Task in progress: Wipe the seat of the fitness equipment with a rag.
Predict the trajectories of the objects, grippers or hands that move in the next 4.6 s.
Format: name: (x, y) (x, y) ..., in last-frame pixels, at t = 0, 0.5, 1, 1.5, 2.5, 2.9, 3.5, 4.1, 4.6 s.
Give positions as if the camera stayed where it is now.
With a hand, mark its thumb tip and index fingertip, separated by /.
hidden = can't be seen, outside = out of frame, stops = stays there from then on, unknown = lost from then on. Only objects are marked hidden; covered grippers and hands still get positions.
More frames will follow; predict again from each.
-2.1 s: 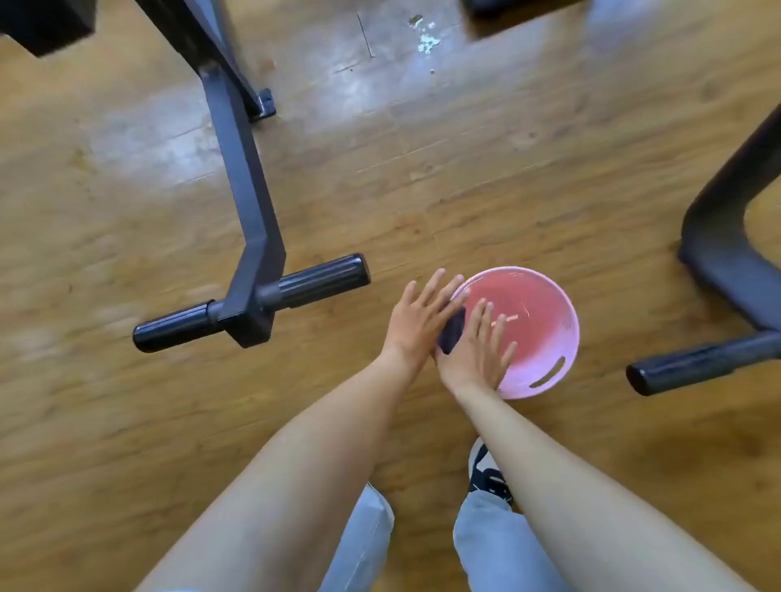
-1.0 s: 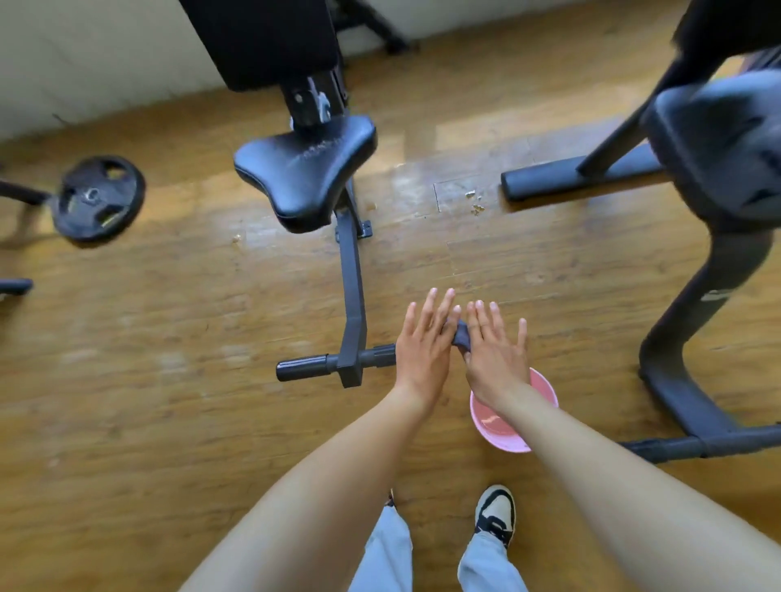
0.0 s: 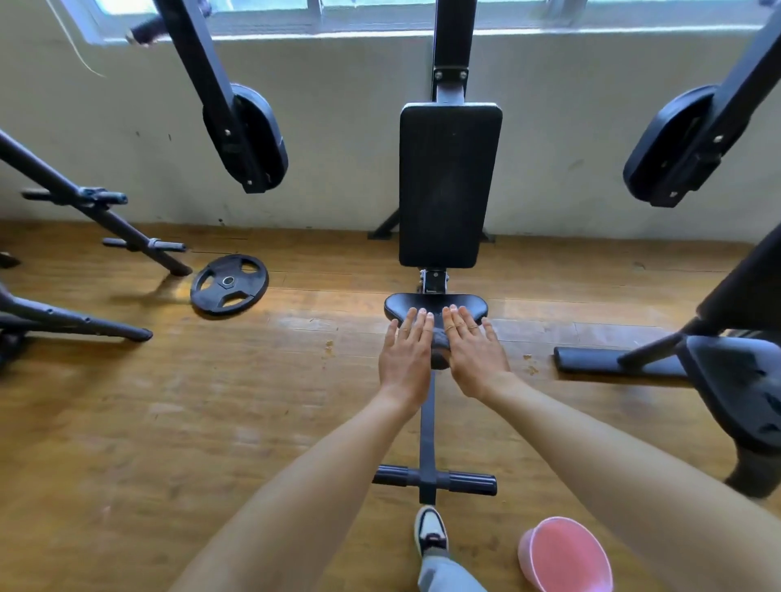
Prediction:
dark grey rag: (439, 338) (412, 296) (413, 292) (438, 335) (434, 334) (435, 342) (447, 338) (441, 345) (443, 345)
left hand: (417, 347)/(426, 305) (389, 302)/(401, 272) (394, 292)/(408, 273) (423, 332)/(435, 322) (401, 340)/(409, 312) (402, 341)/(410, 312) (402, 342)/(410, 312) (404, 343)/(410, 311) (409, 340)/(410, 312)
right hand: (447, 344)/(451, 304) (414, 299)/(421, 278) (417, 296)/(426, 279) (441, 338)/(453, 326) (428, 333)/(431, 330) (430, 347)/(432, 339) (440, 343)/(446, 330) (432, 356)/(440, 338) (433, 353)/(442, 339)

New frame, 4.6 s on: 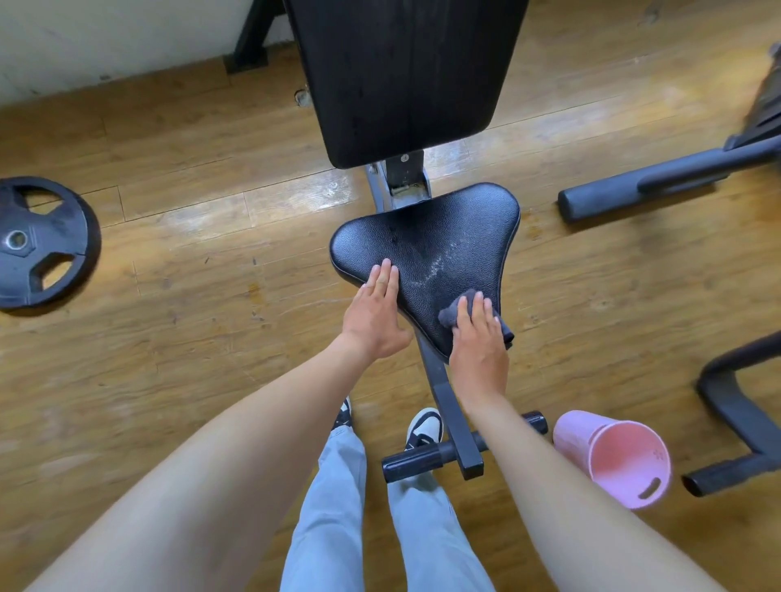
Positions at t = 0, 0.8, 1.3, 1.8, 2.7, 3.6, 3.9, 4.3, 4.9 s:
dark grey rag: (471, 315) (477, 289) (479, 284) (479, 286) (467, 321) (430, 316) (421, 292) (425, 296) (418, 286)
left hand: (412, 328)/(391, 265) (440, 338)/(389, 263) (442, 339)/(388, 264) (441, 340)/(388, 265) (414, 351)/(391, 263) (391, 346)/(390, 263) (385, 335)/(388, 263) (385, 328)/(391, 262) (374, 327)/(378, 261)
right hand: (459, 334)/(466, 303) (468, 300)/(474, 270) (475, 293)/(483, 264) (471, 301)/(476, 272) (457, 338)/(459, 305) (427, 335)/(419, 308) (406, 304)/(401, 272) (423, 313)/(416, 286) (412, 306)/(405, 272)

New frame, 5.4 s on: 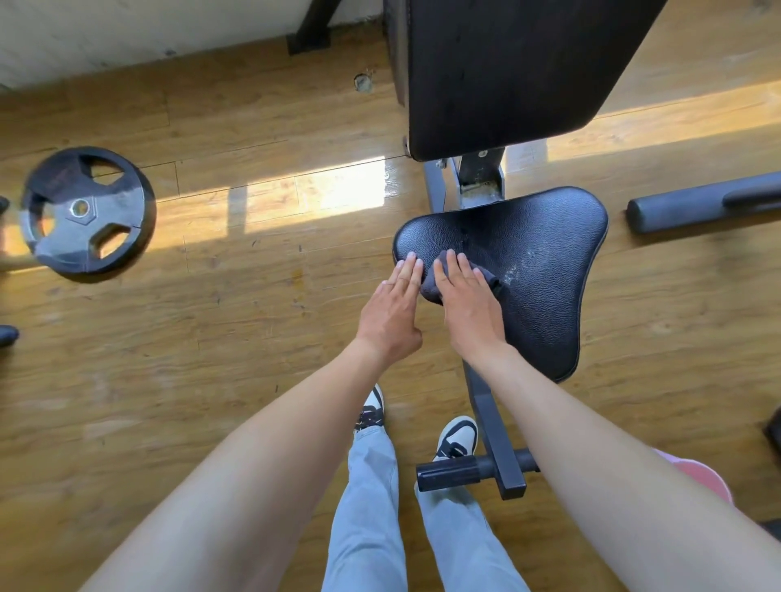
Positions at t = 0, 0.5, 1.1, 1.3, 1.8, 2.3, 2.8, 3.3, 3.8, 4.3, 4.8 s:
dark grey rag: (458, 278) (438, 266) (420, 239) (418, 238) (439, 231) (485, 287) (476, 271) (482, 283) (469, 236) (483, 254) (489, 284)
left hand: (411, 329)/(416, 259) (395, 323)/(391, 259) (397, 321)/(392, 259) (392, 317)/(389, 262) (448, 231)/(430, 203) (505, 310)/(498, 270) (495, 293)/(485, 255) (502, 307)/(495, 268) (485, 247)/(475, 214) (519, 276)/(491, 231) (510, 311)/(511, 273)
right hand: (454, 294)/(442, 256) (437, 284)/(426, 239) (415, 253)/(403, 210) (407, 243)/(410, 203) (445, 311)/(458, 262) (514, 332)/(549, 298) stops

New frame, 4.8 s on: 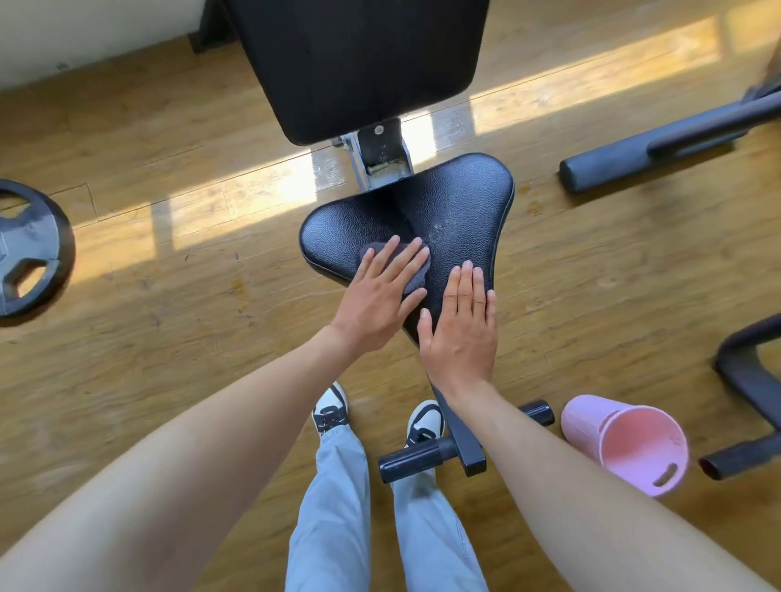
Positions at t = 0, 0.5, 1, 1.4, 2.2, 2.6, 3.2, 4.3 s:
dark grey rag: (400, 265) (405, 257) (422, 231) (457, 196) (381, 196) (463, 166) (467, 231) (439, 225)
left hand: (422, 289)/(423, 251) (425, 282)/(428, 242) (444, 256)/(446, 218) (482, 218)/(482, 182) (407, 207)/(395, 176) (497, 181)/(491, 151) (463, 261)/(489, 237) (453, 253)/(464, 219)

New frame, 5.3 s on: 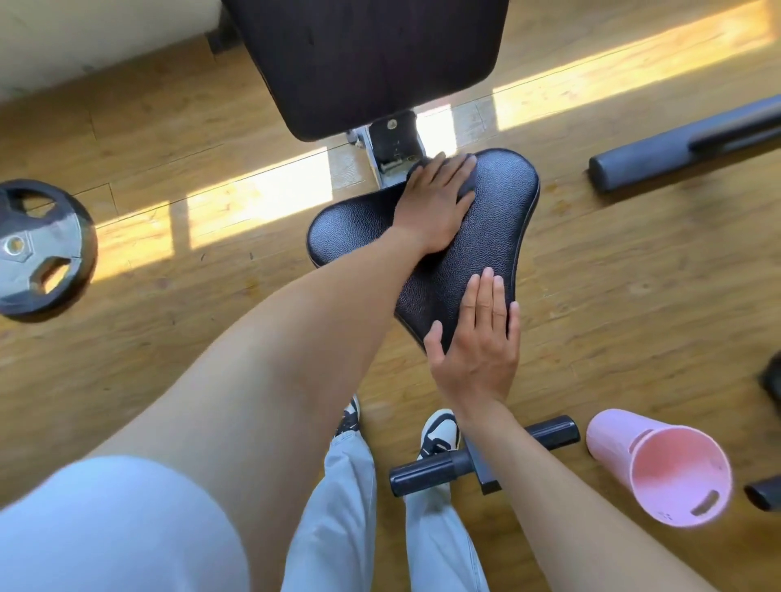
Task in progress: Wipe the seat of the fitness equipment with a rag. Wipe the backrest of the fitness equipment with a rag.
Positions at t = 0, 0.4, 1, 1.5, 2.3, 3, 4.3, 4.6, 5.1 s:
dark grey rag: (439, 177) (371, 229) (480, 193) (412, 267) (386, 126) hidden hidden hidden hidden
left hand: (471, 192)/(468, 158) (395, 250)/(395, 214) (504, 218)/(516, 182) (429, 293)/(434, 258) (379, 172)/(371, 97) unknown
right hand: (445, 322)/(488, 277) (446, 322)/(487, 278) (447, 320)/(488, 277) (444, 323)/(485, 279) (462, 195)/(501, 106) unknown

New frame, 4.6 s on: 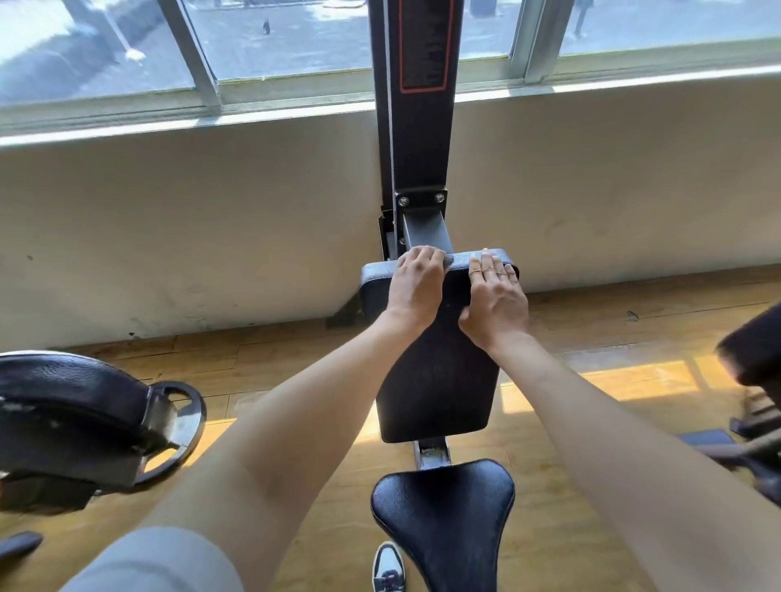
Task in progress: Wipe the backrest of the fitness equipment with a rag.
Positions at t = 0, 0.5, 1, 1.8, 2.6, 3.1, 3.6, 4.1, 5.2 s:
dark grey rag: (442, 260) (417, 265) (392, 270) (415, 265) (482, 256) (487, 258) (475, 254) (427, 261) (367, 274)
left hand: (442, 261)/(439, 264) (404, 281)/(419, 268) (397, 276)/(400, 267) (410, 286)/(414, 278) (468, 259)/(475, 232) (479, 265)/(478, 239) (467, 270)/(472, 259) (423, 271)/(425, 265) (363, 281)/(364, 261)
right hand: (473, 305)/(482, 254) (468, 306)/(481, 256) (481, 313)/(482, 266) (483, 300)/(478, 255) (505, 301)/(500, 254) (503, 298)/(498, 255) (498, 302)/(500, 255) (440, 296)/(443, 252) (397, 298)/(397, 257)

